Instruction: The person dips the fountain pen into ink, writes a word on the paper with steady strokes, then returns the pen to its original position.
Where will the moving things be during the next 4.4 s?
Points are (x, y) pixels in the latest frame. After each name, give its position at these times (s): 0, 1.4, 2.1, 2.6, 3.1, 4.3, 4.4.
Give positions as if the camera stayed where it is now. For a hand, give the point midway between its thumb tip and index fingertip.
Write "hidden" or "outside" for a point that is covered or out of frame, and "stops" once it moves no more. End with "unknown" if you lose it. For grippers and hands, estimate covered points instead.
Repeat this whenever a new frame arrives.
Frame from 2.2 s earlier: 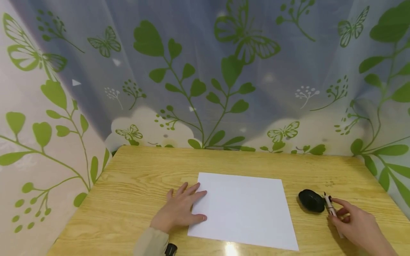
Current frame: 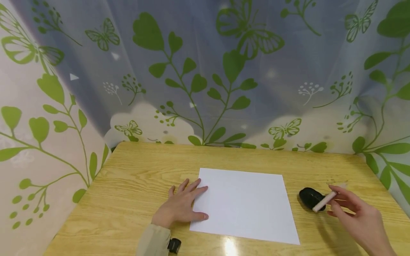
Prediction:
white fountain pen: (329, 198) (339, 206) (336, 206) (334, 207) (334, 206) (339, 201) (338, 200)
right hand: (323, 190) (317, 193) (313, 197) (311, 198) (310, 198) (314, 188) (312, 187)

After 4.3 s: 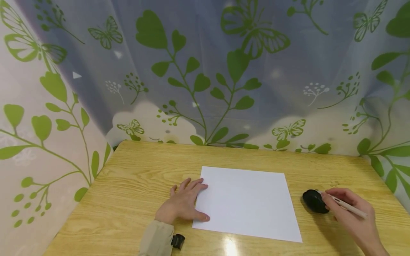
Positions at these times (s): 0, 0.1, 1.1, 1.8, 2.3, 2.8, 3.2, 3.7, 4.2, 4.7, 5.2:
white fountain pen: (344, 204) (343, 203) (295, 194) (269, 187) (256, 185) (241, 182) (233, 180) (227, 179) stops
right hand: (318, 190) (316, 189) (276, 182) (252, 179) (240, 178) (227, 178) (221, 176) (216, 176) stops

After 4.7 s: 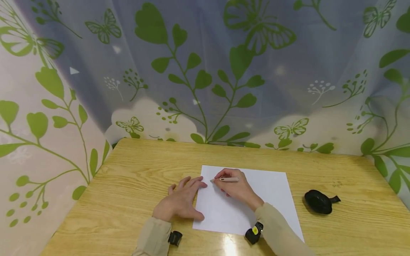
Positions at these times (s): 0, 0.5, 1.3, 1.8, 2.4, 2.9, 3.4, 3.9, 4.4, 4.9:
white fountain pen: (225, 180) (225, 180) (229, 180) (232, 180) (234, 181) (235, 181) (238, 181) (239, 181) (242, 181) (244, 182)
right hand: (214, 178) (215, 178) (218, 178) (221, 179) (222, 179) (224, 179) (227, 179) (228, 180) (230, 180) (232, 180)

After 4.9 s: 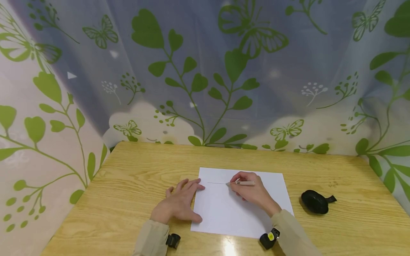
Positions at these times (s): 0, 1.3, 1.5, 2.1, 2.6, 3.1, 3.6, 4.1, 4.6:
white fountain pen: (242, 183) (248, 184) (249, 183) (252, 184) (254, 185) (258, 185) (261, 185) (266, 186) (270, 186)
right hand: (230, 182) (236, 182) (237, 182) (240, 182) (242, 183) (245, 183) (248, 184) (252, 184) (255, 184)

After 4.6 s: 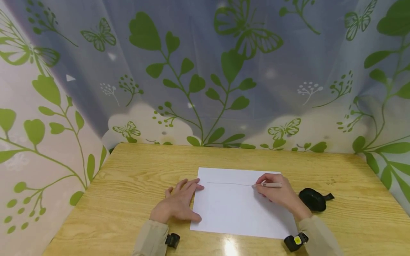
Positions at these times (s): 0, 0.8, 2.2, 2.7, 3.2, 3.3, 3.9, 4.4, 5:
white fountain pen: (268, 185) (274, 185) (283, 186) (284, 182) (265, 177) (261, 175) (255, 170) stops
right hand: (254, 183) (260, 183) (269, 183) (267, 179) (250, 174) (247, 172) (242, 167) stops

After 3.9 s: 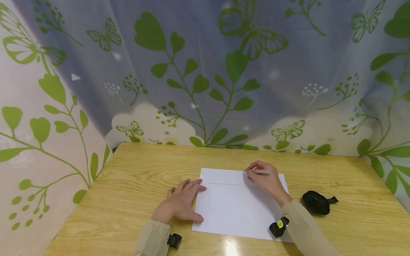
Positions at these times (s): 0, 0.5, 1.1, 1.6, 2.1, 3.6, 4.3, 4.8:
white fountain pen: (258, 171) (257, 171) (257, 172) (257, 174) (257, 175) (257, 178) (258, 180) (257, 182)
right hand: (244, 169) (244, 169) (244, 169) (244, 171) (245, 173) (245, 177) (244, 180) (244, 182)

